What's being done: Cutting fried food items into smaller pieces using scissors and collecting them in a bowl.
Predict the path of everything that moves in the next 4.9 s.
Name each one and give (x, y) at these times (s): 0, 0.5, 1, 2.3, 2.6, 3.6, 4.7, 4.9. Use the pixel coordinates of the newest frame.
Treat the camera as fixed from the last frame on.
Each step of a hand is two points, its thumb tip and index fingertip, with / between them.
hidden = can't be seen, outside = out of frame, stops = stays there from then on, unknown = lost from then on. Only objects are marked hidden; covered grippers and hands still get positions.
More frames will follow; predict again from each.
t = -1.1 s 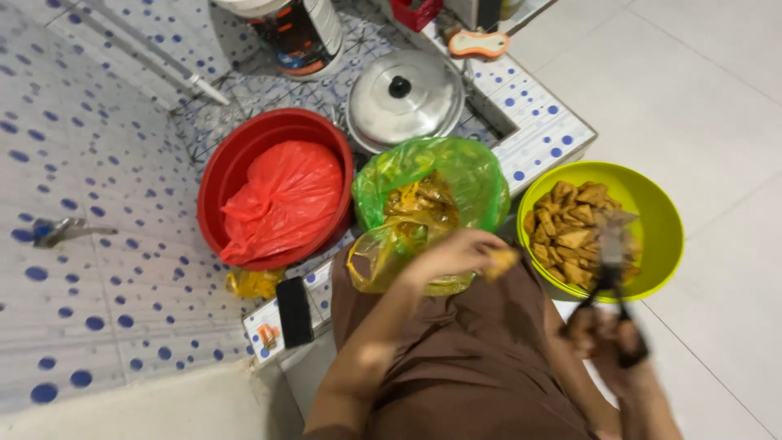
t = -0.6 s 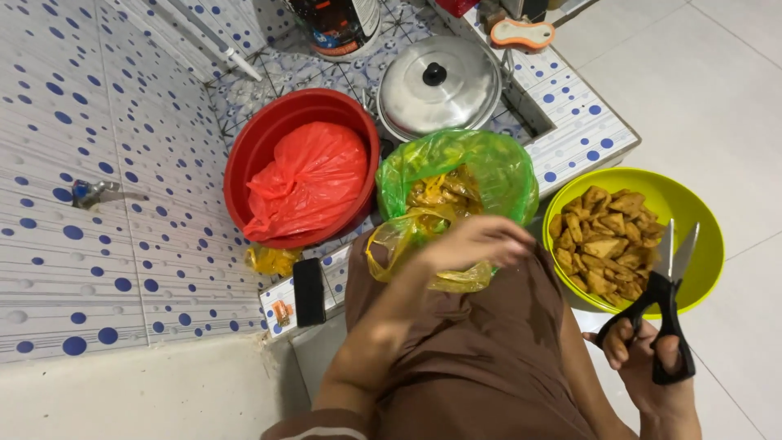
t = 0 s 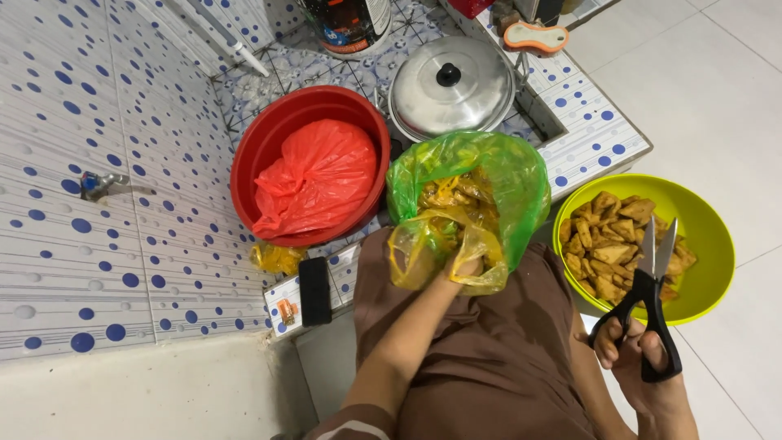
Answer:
black-handled scissors: (645, 291) (639, 292) (643, 296) (493, 340) (492, 338) (498, 330) (541, 309) (619, 299)
fried tofu piece: hidden hidden hidden (433, 255) (435, 258) (452, 256) (478, 249) (529, 247)
left hand: (476, 249)/(469, 259) (478, 259)/(474, 252) (474, 256)/(473, 244) (424, 262)/(427, 236) (429, 267)/(432, 240) (445, 265)/(447, 239) (476, 254)/(481, 231) (525, 253)/(530, 230)
right hand: (654, 333)/(612, 335) (650, 335)/(608, 338) (652, 338)/(609, 340) (517, 383)/(506, 387) (516, 376)/(506, 384) (508, 369)/(508, 378) (563, 346)/(541, 344) (632, 331)/(592, 341)

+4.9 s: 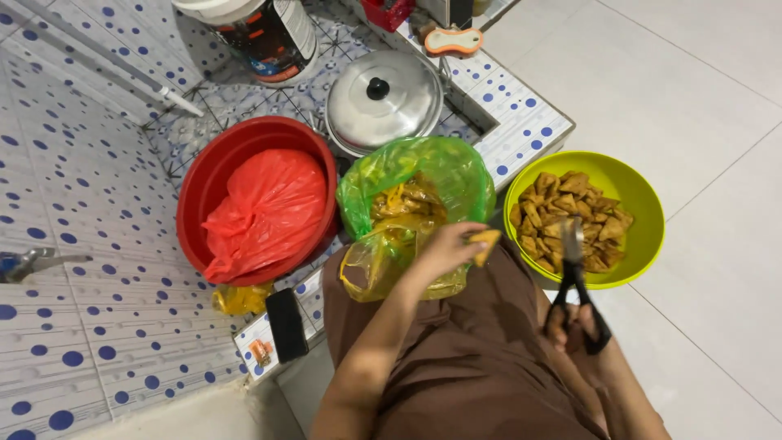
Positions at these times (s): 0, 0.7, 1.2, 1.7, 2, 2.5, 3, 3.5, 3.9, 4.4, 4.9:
black-handled scissors: (573, 279) (552, 274) (556, 278) (554, 277) (537, 286) (468, 334) (468, 337) (467, 331) (466, 331) (465, 334) (467, 325)
fried tofu piece: hidden hidden hidden hidden (411, 255) (400, 261) (405, 260) (412, 263) (415, 261) (415, 263) (423, 269)
left hand: (482, 249)/(484, 226) (408, 235)/(412, 227) (427, 237)/(428, 242) (429, 237)/(427, 240) (406, 261)/(406, 250) (386, 267)/(397, 246) (394, 266)/(399, 245) (408, 275)/(411, 248) (410, 274)/(410, 247) (407, 272)/(407, 248) (419, 279)/(423, 255)
right hand: (588, 308)/(556, 324) (566, 301)/(541, 318) (568, 308)/(546, 325) (568, 308)/(560, 325) (550, 320)/(536, 330) (489, 380)/(482, 376) (485, 376)/(485, 380) (488, 366)/(485, 377) (484, 358)/(484, 378) (487, 363)/(481, 378) (484, 357)/(488, 372)

